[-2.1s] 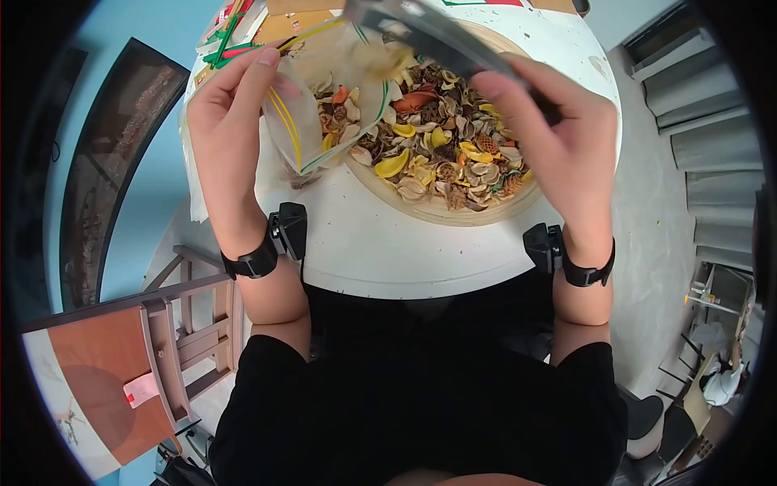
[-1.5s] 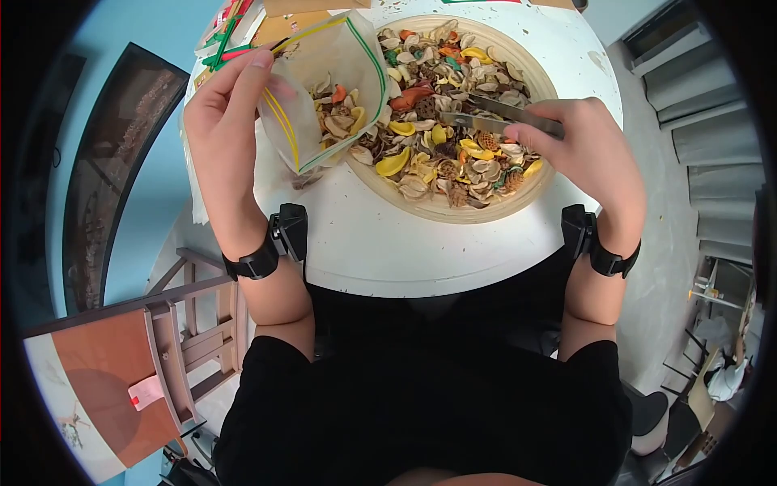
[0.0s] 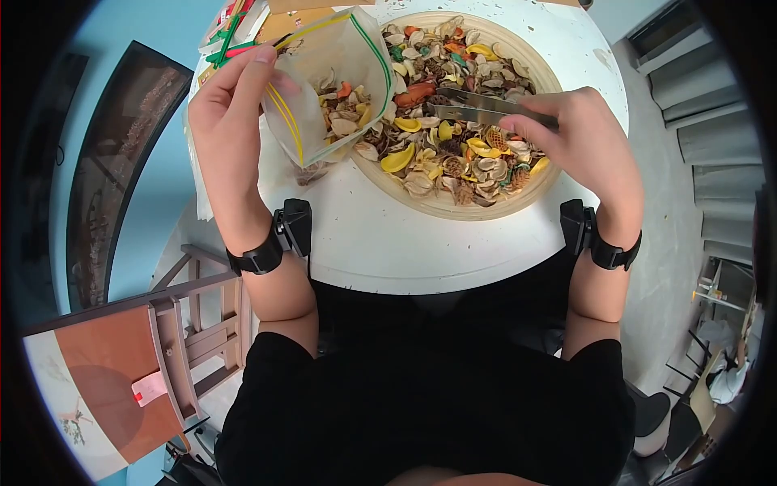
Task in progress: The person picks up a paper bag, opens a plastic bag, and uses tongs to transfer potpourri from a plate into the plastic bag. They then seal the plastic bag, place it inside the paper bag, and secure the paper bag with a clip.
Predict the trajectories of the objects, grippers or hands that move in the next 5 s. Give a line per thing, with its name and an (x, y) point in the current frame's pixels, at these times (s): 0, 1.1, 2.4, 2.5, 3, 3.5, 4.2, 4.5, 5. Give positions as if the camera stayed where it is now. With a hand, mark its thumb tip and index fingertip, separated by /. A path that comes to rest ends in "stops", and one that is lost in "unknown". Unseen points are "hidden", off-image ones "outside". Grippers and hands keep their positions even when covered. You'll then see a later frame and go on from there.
metal tongs: (490, 109) (482, 94) (473, 69) (436, 82) (417, 16) (505, 49) (550, 92) (541, 99) (537, 89)
clear zip bag with green and yellow seal: (331, 94) (329, 94) (284, 98) (286, 98) (283, 94) (285, 95) (312, 94) (330, 92) (272, 148)
left hand: (263, 56)/(279, 49) (258, 58)/(274, 49) (206, 74)/(224, 62) (207, 74)/(225, 61) (206, 72)/(227, 60) (211, 69)/(230, 59) (250, 63)/(261, 48) (266, 65)/(279, 38) (193, 105)/(211, 79)
right hand: (511, 122)/(522, 113) (496, 106)/(514, 99) (491, 94)/(508, 75) (454, 102)/(474, 89) (425, 23)/(447, 12) (513, 60)/(539, 61) (571, 97)/(581, 110) (558, 108)/(571, 120) (564, 106)/(571, 116)

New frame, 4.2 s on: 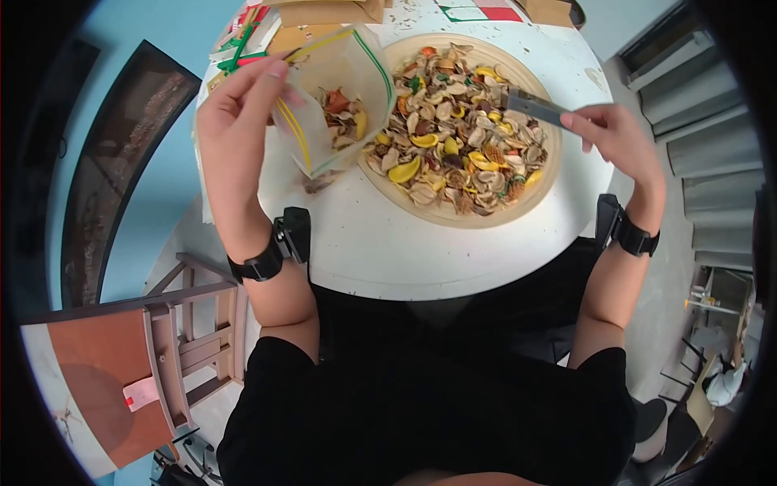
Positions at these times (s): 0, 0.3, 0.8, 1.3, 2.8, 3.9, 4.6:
metal tongs: (543, 111) (538, 114) (534, 110) (534, 99) hidden (570, 133) (570, 133)
clear zip bag with green and yellow seal: (333, 106) (349, 105) (294, 152) (299, 160) (428, 277) (478, 312) (463, 314)
left hand: (279, 70)/(287, 58) (294, 74)/(305, 50) (224, 103)/(240, 81) (227, 107)/(244, 81) (264, 260)/(301, 224) (476, 282)/(460, 260) (438, 288)/(407, 285)
right hand: (562, 114)/(571, 127) (550, 125)/(562, 135) (556, 123)/(562, 132) (553, 111)/(561, 122) (545, 203)/(521, 181) (515, 261)/(527, 247) (505, 277)/(536, 262)

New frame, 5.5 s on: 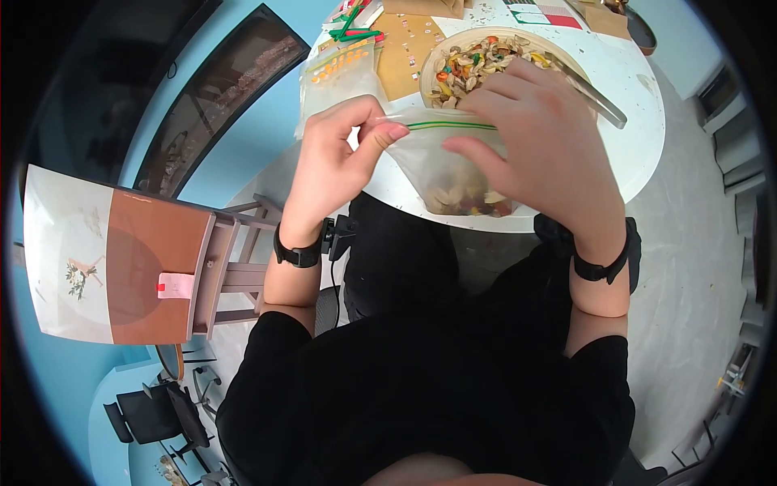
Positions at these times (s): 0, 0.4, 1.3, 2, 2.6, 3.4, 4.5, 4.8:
clear zip bag with green and yellow seal: (447, 164) (441, 169) (481, 175) (496, 191) (494, 167) (397, 134) (375, 183) (375, 183)
brown paper bag with handles: outside outside outside outside outside outside (328, 52) (371, 102)
left hand: (404, 128)/(382, 135) (402, 125)/(394, 143) (411, 135)/(402, 152) (442, 147)/(424, 139) (401, 141)/(385, 151) (380, 150)/(379, 148) (281, 155)/(364, 99) (326, 138)/(345, 116)
right hand: (467, 123)/(481, 113) (447, 138)/(481, 137) (469, 147)/(497, 136) (483, 146)/(505, 142) (515, 123)/(529, 121) outside (441, 132)/(379, 90) (434, 205)/(390, 169)

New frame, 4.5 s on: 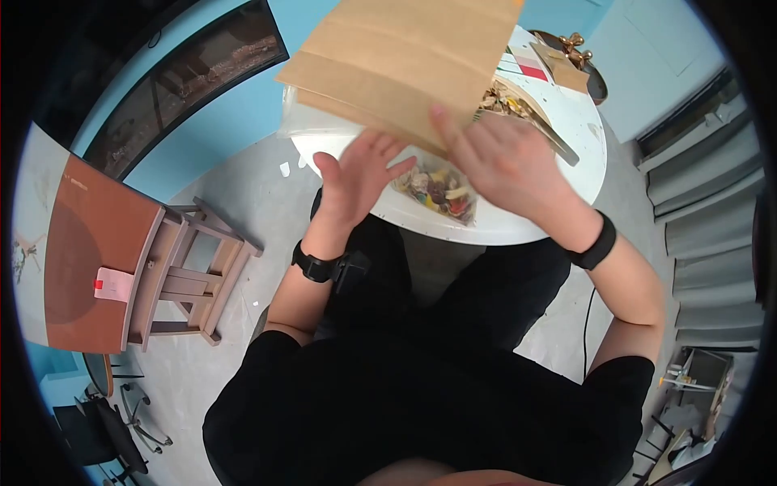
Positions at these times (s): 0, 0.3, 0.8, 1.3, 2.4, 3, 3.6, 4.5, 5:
clear zip bag with green and yellow seal: (437, 188) (437, 188) (437, 188) (437, 188) (437, 188) (437, 188) (404, 179) (314, 228) (324, 247)
brown paper bag with handles: (407, 61) (404, 116) (366, 148) (358, 206) (348, 222) (296, 224) (313, 228) (316, 212) (328, 226)
left hand: (322, 138)/(393, 110) (338, 137)/(358, 121) (279, 182)/(300, 163) (304, 194)/(300, 182) (345, 235)/(347, 211) (225, 241)/(224, 201) (279, 225)/(278, 187) (255, 210)/(268, 195) (246, 216)/(263, 205)
right hand: (471, 151)/(441, 107) (446, 210)/(424, 173) (461, 177)/(443, 186) (390, 241)/(378, 219) (374, 262)/(394, 252) (385, 254)/(395, 233) (421, 200)/(423, 159) (349, 251)/(353, 192) (388, 219)/(416, 216)

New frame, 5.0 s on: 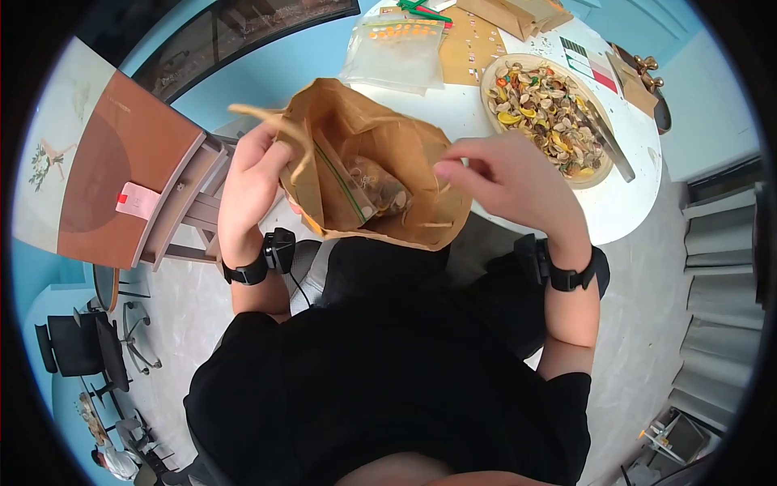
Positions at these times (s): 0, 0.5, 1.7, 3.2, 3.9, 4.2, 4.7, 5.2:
brown paper bag with handles: (374, 164) (367, 155) (411, 174) (374, 159) (404, 178) (420, 193) (434, 195) (436, 202)
green plastic clip: hidden hidden hidden outside outside (503, 35) (475, 94) (482, 128)
left hand: (287, 141)/(308, 134) (271, 139)/(289, 114) (345, 144)/(356, 134) (309, 135)/(317, 127) (337, 176)/(339, 161) (353, 193)/(366, 168) (370, 191)/(386, 175) (384, 196)/(393, 180)
right hand: (439, 173)/(467, 180) (591, 121)/(539, 127) (475, 153)/(467, 139) outside unknown

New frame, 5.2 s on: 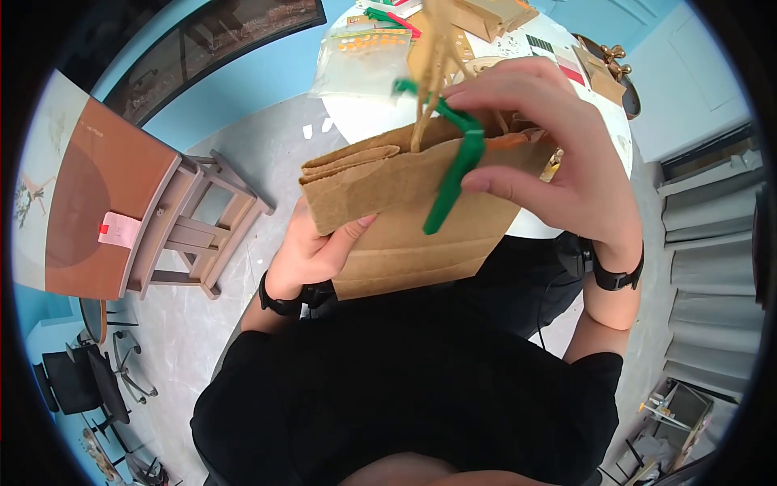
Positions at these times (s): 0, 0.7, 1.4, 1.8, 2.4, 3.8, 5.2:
brown paper bag with handles: (415, 213) (412, 214) (680, 49) outside outside (606, 80) (606, 80)
green plastic clip: (459, 152) (460, 169) hidden outside (572, 4) hidden hidden
clear zip bag with orange dots: (362, 64) (362, 64) (362, 64) (362, 64) (362, 64) (366, 60) (433, 162)
left hand: (370, 216)/(376, 200) (367, 211)/(379, 186) (358, 180)/(358, 202) (383, 186)/(366, 216) (372, 182)/(358, 209) (377, 91)/(376, 82) (375, 112)/(385, 107)
right hand: (486, 174)/(467, 107) (466, 189)/(467, 143) unknown

